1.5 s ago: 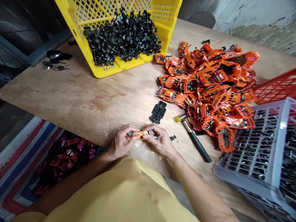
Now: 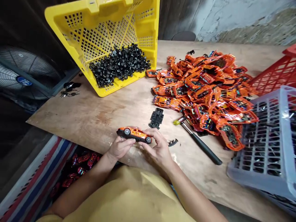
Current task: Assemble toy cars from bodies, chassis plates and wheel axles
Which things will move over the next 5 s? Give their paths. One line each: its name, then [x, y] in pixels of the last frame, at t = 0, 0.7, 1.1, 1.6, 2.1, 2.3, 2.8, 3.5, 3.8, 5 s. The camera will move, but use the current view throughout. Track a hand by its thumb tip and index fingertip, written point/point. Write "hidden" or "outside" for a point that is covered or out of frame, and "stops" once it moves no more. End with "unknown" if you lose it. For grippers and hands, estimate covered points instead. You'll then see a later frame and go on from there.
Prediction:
orange toy car with wheels: [135, 134] [138, 141] [136, 138] [137, 132] [128, 134] [130, 135] [134, 136] [133, 136] [143, 141] [131, 138]
small yellow-tipped mallet: [197, 139] [197, 139] [197, 139] [197, 139] [195, 138] [177, 161] [164, 135] [153, 145] [155, 126] [154, 133]
left hand: [135, 140]/[135, 129] [138, 144]/[143, 135] [137, 140]/[137, 127] [135, 132]/[144, 137] [130, 136]/[128, 140] [131, 135]/[128, 138] [135, 136]/[129, 140] [134, 136]/[129, 140] [135, 142]/[136, 134] [134, 136]/[132, 140]
right hand: [140, 143]/[142, 134] [140, 145]/[138, 137] [141, 140]/[141, 135] [182, 142]/[182, 136] [197, 152]/[193, 149] [186, 169]/[179, 160] [168, 149]/[162, 134] [167, 155]/[159, 139] [151, 146]/[157, 124] [159, 144]/[156, 130]

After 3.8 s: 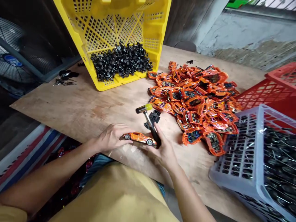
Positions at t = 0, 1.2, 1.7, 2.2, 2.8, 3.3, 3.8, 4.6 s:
orange toy car with wheels: [139, 139] [126, 134] hidden hidden [90, 84] stops
small yellow-tipped mallet: [152, 126] [150, 133] [160, 144] stops
black chassis plate: [153, 119] [153, 119] [153, 119] [153, 119] [153, 119] [155, 120] [178, 114] [174, 104]
orange car body with striped hood: [161, 105] [161, 105] [161, 105] [161, 105] [154, 104] [150, 109] [158, 103] [158, 103]
left hand: [131, 140]/[132, 132] [130, 133]/[127, 138] unknown
right hand: [146, 145]/[154, 125] [154, 144]/[152, 130] [169, 147]/[169, 139] [185, 136]/[186, 128] [170, 123]/[169, 117] [158, 118]/[158, 112] [179, 116]/[174, 119] [197, 101]/[204, 95]

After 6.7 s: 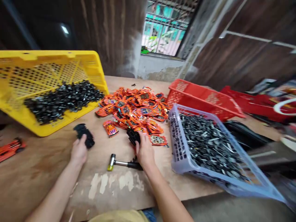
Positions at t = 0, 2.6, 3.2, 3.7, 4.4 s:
black chassis plate: [84, 135] [93, 147] stops
black chassis plate: [133, 136] [131, 172] [114, 167] [113, 163] [112, 154]
metal axle with black wheels: hidden hidden [136, 176] [135, 168] hidden
right hand: [137, 141]/[137, 131] [131, 184]/[134, 165] [132, 181]/[134, 160] [139, 171]/[133, 169] [133, 167]/[130, 160]

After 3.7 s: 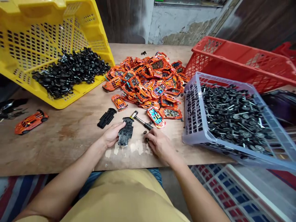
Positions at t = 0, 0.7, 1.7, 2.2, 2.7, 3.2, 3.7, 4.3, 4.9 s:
black chassis plate: [125, 131] [124, 124] [120, 127] [118, 127] [122, 127] [125, 129] [125, 128] [126, 126] [128, 127]
metal axle with black wheels: [147, 137] hidden hidden [143, 142] [144, 139] [144, 138] [133, 134] [135, 131] [139, 134]
left hand: [128, 123]/[129, 126] [126, 122]/[125, 124] [120, 123]/[119, 125] [118, 123]/[117, 124] [122, 125]/[122, 125] [126, 126]/[125, 127] [127, 126]/[128, 127] [128, 125]/[129, 126] [136, 130]/[135, 125]
right hand: [150, 140]/[144, 138] [145, 136]/[141, 130] [140, 130]/[138, 125] [144, 133]/[142, 130] [145, 142]/[143, 140] [147, 135]/[150, 137] [132, 134]/[131, 129] [135, 132]/[134, 128] [138, 132]/[141, 122]

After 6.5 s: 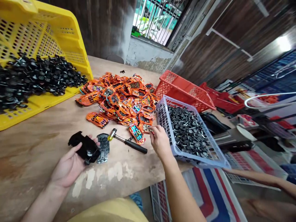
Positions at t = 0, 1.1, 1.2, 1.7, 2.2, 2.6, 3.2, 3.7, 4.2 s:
black chassis plate: [85, 148] [49, 137] [55, 136] [78, 142] [100, 152] [113, 148] [100, 153] [96, 155] [89, 155]
orange car body with blue interior: [136, 134] [136, 134] [136, 134] [136, 134] [136, 134] [136, 134] [136, 134] [131, 132] [122, 143]
metal axle with black wheels: [92, 157] hidden hidden [79, 156] [100, 166] [114, 162] [100, 167] [95, 168] [93, 167]
metal axle with black wheels: hidden hidden hidden hidden [179, 124] [116, 125] [107, 135] [97, 142] hidden
left hand: [84, 146]/[90, 136] [33, 128]/[51, 124] [39, 128]/[56, 124] [73, 133]/[86, 128] [101, 140]/[109, 140] [105, 132]/[120, 135] [95, 134]/[110, 143] [92, 139]/[104, 136] [81, 140]/[94, 136]
right hand: [150, 132]/[147, 130] [55, 94]/[56, 91] [59, 99]/[58, 93] [179, 131]/[177, 129] [179, 124]/[177, 124] [121, 124]/[120, 125] [108, 140]/[108, 140] [127, 133]/[129, 125] [123, 151]/[127, 137]

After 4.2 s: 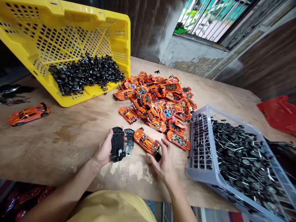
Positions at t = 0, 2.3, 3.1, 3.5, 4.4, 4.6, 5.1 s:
black chassis plate: [117, 144] [130, 161] hidden hidden [132, 143] [132, 149] [134, 152]
orange car body with blue interior: [148, 143] [132, 146] [134, 151] [129, 149] [131, 151] [130, 154] [132, 156]
left hand: [113, 130]/[123, 129] [130, 139]/[132, 136] [135, 152]/[135, 144] [134, 148]/[133, 148] [132, 151]/[132, 145] [130, 156]/[130, 148] [131, 157]/[134, 151]
right hand: [148, 152]/[154, 139] [132, 149]/[141, 133] [133, 139]/[138, 143] [135, 131]/[135, 142] [143, 138]/[136, 143] [132, 154]/[134, 149] [135, 158]/[138, 154]

